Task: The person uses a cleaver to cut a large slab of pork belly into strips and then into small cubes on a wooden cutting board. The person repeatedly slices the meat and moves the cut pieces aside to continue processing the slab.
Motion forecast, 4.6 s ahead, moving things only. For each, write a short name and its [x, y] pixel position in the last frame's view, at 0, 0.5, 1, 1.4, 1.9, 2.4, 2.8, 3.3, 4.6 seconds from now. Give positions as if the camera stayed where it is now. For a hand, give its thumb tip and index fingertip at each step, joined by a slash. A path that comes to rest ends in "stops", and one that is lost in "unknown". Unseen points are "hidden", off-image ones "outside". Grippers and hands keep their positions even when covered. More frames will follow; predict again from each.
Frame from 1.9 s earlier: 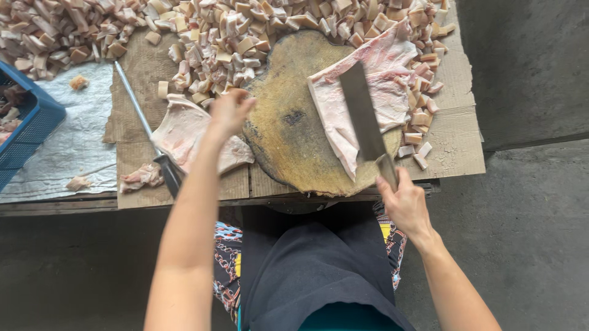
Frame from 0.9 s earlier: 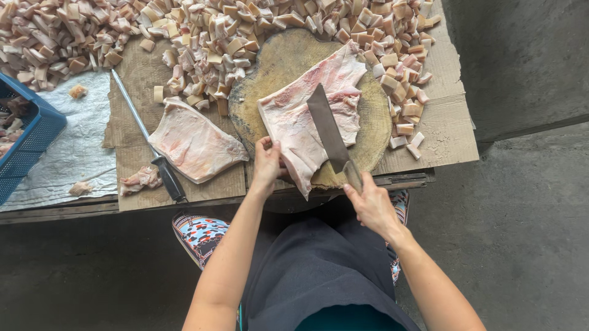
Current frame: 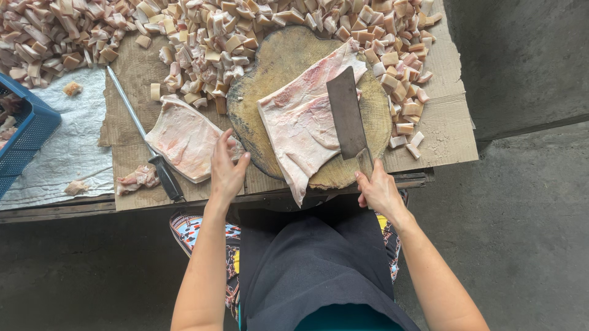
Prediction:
cleaver with wooden handle: [349, 120] [448, 11] [312, 73] [320, 64] [361, 63] [323, 107] [307, 77] [361, 118] [365, 117]
large pork belly slab: [307, 118] [307, 118] [317, 115] [320, 119] [322, 119] [338, 102] [333, 84] [333, 84] [295, 128]
pointed piece of pork belly: hidden hidden hidden hidden hidden [300, 150] [295, 172] [202, 140] [201, 131]
left hand: [245, 155]/[230, 134] [262, 101]/[251, 82] [307, 108]/[292, 95] [297, 120]/[299, 109] [289, 139]/[297, 127] [306, 155]/[309, 145] [264, 183]/[276, 158] [191, 115]/[170, 76] [266, 135]/[252, 134]
right hand: [356, 172]/[370, 166] [379, 107]/[385, 107] [329, 119]/[341, 114] [341, 114]/[350, 112] [379, 157]/[387, 155] [343, 159]/[356, 153] [327, 125]/[338, 116] [372, 173]/[381, 169] [367, 176]/[375, 175]

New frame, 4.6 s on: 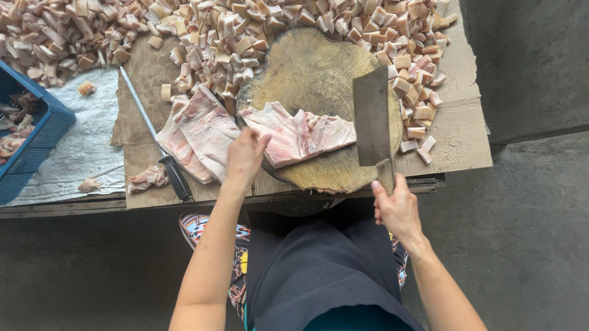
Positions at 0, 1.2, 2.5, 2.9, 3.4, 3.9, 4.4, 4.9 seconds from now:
cleaver with wooden handle: [373, 122] [344, 131] [388, 137] [392, 137] [336, 117] [267, 101] [267, 110] [271, 87]
large pork belly slab: [299, 135] [295, 139] [301, 141] [300, 143] [288, 139] [293, 135] [300, 135] [292, 139]
left hand: [271, 139]/[258, 138] [301, 133]/[295, 123] [298, 158]/[303, 146] [296, 157]/[291, 153] [234, 114]/[233, 101] [259, 124]/[248, 114] [249, 115]/[237, 105] [262, 136]/[257, 123]
right hand: [374, 183]/[382, 181] [351, 182]/[368, 175] [383, 193]/[390, 196] [384, 193]/[393, 197] [346, 183]/[354, 177] [289, 147]/[302, 138] [287, 157]/[304, 127] [296, 139]/[306, 136]

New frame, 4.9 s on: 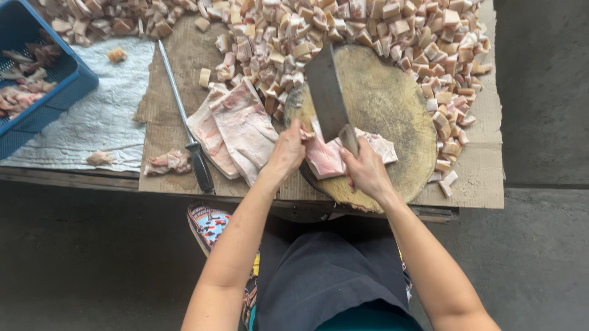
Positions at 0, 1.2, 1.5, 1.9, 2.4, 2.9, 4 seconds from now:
cleaver with wooden handle: [329, 97] [324, 134] [463, 85] [333, 117] [332, 97] [341, 142] [302, 166]
large pork belly slab: [345, 152] [359, 160] [355, 158] [363, 150] [368, 150] stops
pork belly strip: hidden [316, 170] [320, 160] [320, 160] [320, 160] [320, 160] [265, 152]
pork belly strip: hidden hidden hidden [325, 153] [326, 147] [327, 163] [274, 157]
left hand: [302, 141]/[300, 127] [292, 149]/[294, 138] [288, 128]/[282, 105] [314, 126]/[311, 118] [314, 124]/[314, 117] [312, 158]/[323, 146] [272, 142]/[262, 141]
right hand: [343, 152]/[348, 150] [341, 185]/[350, 180] [398, 176]/[404, 168] [345, 171]/[358, 165] [345, 144]/[356, 140] [355, 198]/[367, 191] [325, 220]/[329, 217]

